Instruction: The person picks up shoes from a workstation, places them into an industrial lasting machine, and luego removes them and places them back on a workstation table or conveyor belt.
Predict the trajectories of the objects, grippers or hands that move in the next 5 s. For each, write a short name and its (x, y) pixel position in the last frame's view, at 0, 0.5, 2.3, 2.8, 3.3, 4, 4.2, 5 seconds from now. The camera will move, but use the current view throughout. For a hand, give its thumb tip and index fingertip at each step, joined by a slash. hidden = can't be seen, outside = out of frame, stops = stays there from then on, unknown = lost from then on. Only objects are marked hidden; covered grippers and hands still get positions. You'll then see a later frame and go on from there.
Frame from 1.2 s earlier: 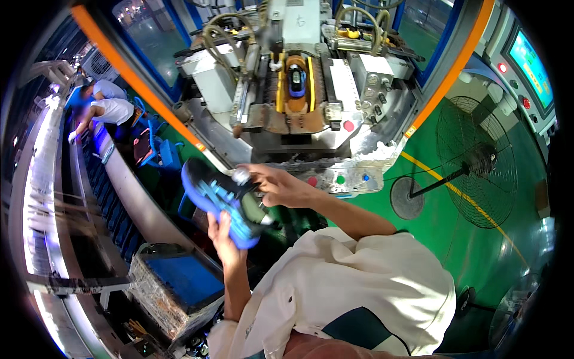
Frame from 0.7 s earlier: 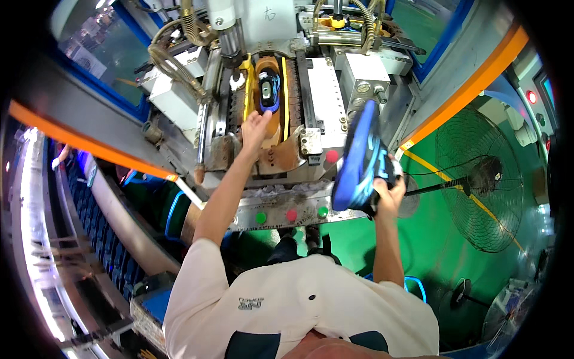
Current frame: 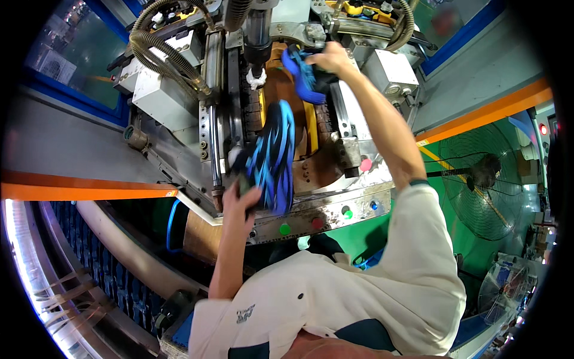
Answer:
black and blue sneaker: (307, 74) (276, 81) hidden hidden hidden hidden hidden hidden
black and blue sneaker: (267, 158) (217, 296) outside outside outside hidden hidden hidden
black and blue sneaker: hidden hidden hidden hidden hidden outside outside (393, 153)
black and blue sneaker: hidden hidden hidden hidden hidden hidden outside (297, 100)
left hand: (255, 191)/(248, 176) (231, 318)/(219, 313) (286, 351)/(285, 349) outside outside outside outside (281, 111)/(267, 111)
right hand: (310, 63)/(327, 58) (271, 111)/(277, 89) (225, 37)/(227, 31) outside outside unknown

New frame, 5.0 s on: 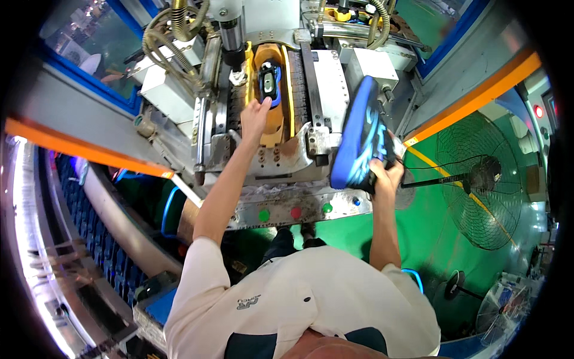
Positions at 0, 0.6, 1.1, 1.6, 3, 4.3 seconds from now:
black and blue sneaker: (366, 139) (302, 70) (266, 74) (269, 82) hidden hidden
black and blue sneaker: (269, 84) (237, 109) (177, 250) (191, 255) outside hidden
left hand: (269, 102)/(259, 102) (247, 143)/(249, 139) (188, 284)/(187, 279) (204, 288)/(200, 284) (263, 338)/(264, 335) (259, 300)/(261, 286)
right hand: (371, 161)/(383, 138) (303, 62)/(319, 62) (262, 94)/(274, 74) (234, 198)/(228, 194) outside (255, 284)/(253, 281)

